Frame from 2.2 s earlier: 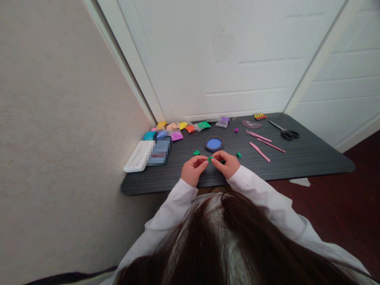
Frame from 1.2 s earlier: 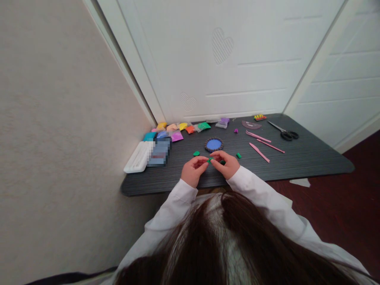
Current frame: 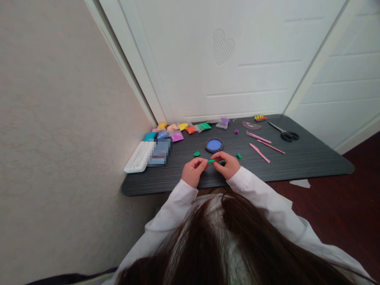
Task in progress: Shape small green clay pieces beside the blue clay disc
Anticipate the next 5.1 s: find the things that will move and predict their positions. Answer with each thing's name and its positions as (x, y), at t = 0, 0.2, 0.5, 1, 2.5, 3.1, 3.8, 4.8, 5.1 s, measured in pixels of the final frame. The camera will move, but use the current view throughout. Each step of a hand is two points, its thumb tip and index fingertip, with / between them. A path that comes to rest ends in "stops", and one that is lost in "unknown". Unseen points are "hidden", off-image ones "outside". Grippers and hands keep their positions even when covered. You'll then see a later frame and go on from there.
left hand: (207, 163)/(208, 164) (208, 163)/(209, 164) (209, 164)/(209, 164) (208, 163)/(209, 163) (209, 164)/(210, 159) (207, 164)/(208, 160) (208, 164)/(209, 160) (207, 165)/(206, 156) (210, 166)/(209, 160)

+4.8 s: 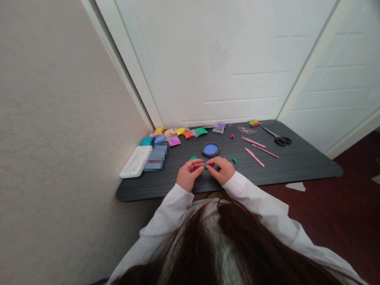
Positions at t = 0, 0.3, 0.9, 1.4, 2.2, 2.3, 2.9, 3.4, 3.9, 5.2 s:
green clay piece: (205, 167) (206, 165) (206, 165) (206, 166) (205, 166) (205, 166) (204, 162) (212, 161) (215, 171) (215, 175)
left hand: (203, 169)/(202, 161) (205, 170)/(205, 164) (205, 170)/(205, 166) (204, 169)/(206, 166) (204, 169)/(205, 166) (204, 169)/(206, 166) (203, 165)/(203, 158) (209, 167)/(204, 160) (212, 177)/(207, 171) (213, 180)/(212, 174)
right hand: (209, 168)/(206, 166) (209, 167)/(207, 165) (209, 167)/(206, 165) (209, 167)/(206, 166) (208, 168)/(206, 165) (208, 167)/(206, 165) (209, 164)/(206, 162) (225, 170)/(221, 157) (224, 182)/(219, 172) (221, 184)/(215, 178)

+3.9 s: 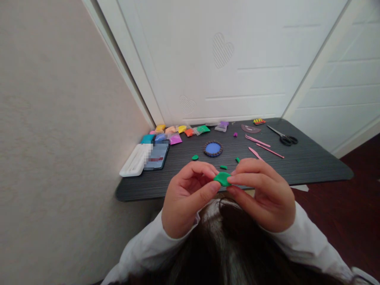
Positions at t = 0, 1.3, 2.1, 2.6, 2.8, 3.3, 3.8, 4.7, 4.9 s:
green clay piece: (223, 179) (222, 182) (223, 183) (221, 181) (223, 183) (223, 185) (222, 185) (222, 189) (223, 189)
left hand: (219, 186)/(214, 179) (220, 188)/(218, 180) (218, 187)/(218, 180) (217, 184)/(216, 177) (217, 184)/(217, 177) (216, 182)/(219, 177) (217, 181)/(219, 178) (218, 183)/(222, 181) (218, 184)/(222, 182)
right hand: (233, 191)/(229, 181) (229, 193)/(222, 185) (230, 195)/(224, 187) (230, 196)/(224, 183) (232, 193)/(226, 185) (231, 193)/(224, 186) (231, 193)/(222, 186) stops

